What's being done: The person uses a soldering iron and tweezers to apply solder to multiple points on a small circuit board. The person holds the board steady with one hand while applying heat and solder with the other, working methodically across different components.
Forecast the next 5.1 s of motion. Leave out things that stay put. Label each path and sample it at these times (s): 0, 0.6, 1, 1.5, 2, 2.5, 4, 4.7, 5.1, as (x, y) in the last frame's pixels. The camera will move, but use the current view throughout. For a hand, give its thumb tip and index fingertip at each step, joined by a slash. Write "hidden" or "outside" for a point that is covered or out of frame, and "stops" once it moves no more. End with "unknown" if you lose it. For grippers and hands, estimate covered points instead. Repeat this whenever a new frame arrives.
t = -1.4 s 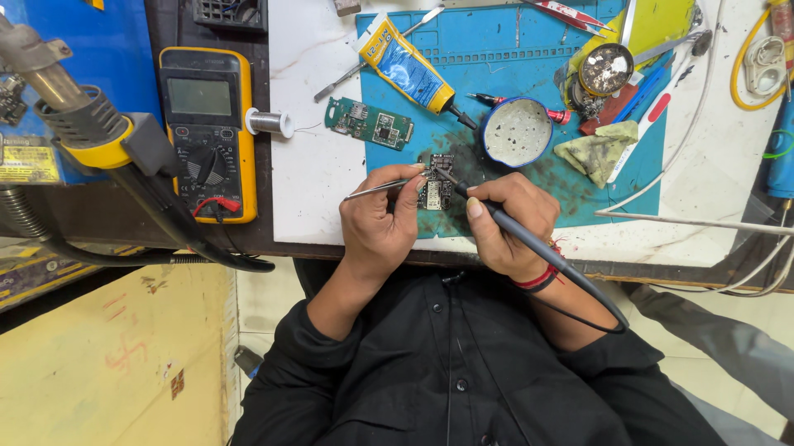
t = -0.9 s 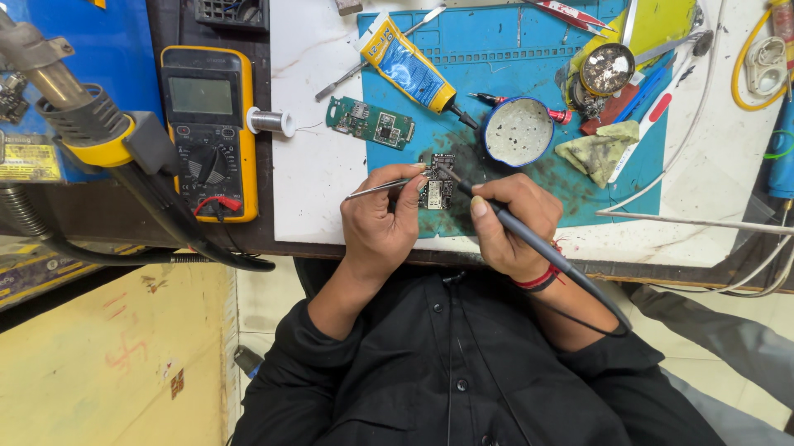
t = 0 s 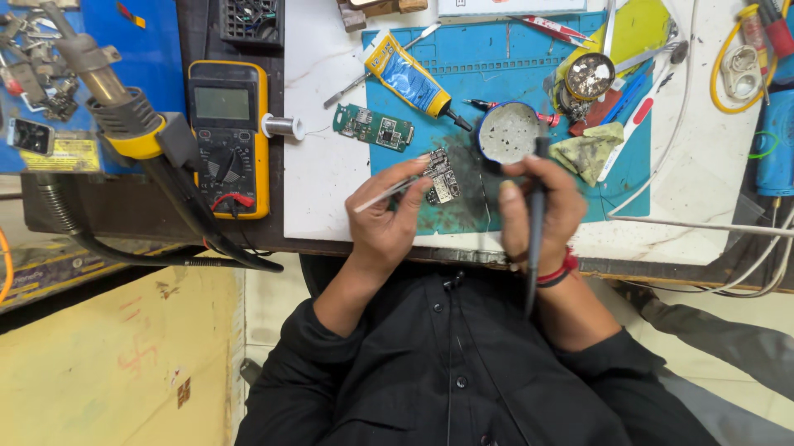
grey soldering iron: (537, 208) (557, 194) (557, 195) (532, 211) (521, 228) stops
metal tweezers: (392, 191) (449, 174) (446, 176) (368, 177) (387, 179) stops
left hand: (430, 179)/(425, 161) (477, 171)/(474, 155) (475, 172)/(473, 157) (404, 168)/(400, 162) (419, 172)/(415, 165) stops
right hand: (512, 184)/(532, 156) (530, 182)/(551, 156) (535, 186)/(552, 158) (499, 191)/(506, 179) (478, 197)/(482, 194) stops

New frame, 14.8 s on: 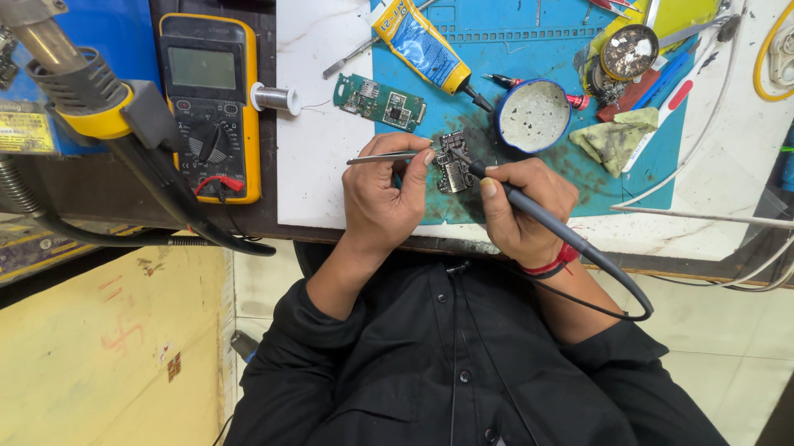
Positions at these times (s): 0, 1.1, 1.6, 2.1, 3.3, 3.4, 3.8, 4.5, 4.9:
grey soldering iron: (536, 212) (535, 215) (535, 216) (529, 212) (511, 183) (520, 200) (527, 220) (523, 204) (534, 220)
metal tweezers: (391, 156) (392, 157) (391, 156) (390, 154) (381, 163) (390, 166) (400, 169) (402, 168) (408, 168)
right hand: (486, 175)/(494, 173) (486, 178)/(492, 177) (486, 177)/(493, 177) (491, 176)/(497, 165) (484, 166)/(509, 142) (491, 169)/(505, 157) (485, 182)/(493, 185) (491, 179)/(503, 166) (494, 182)/(500, 178)

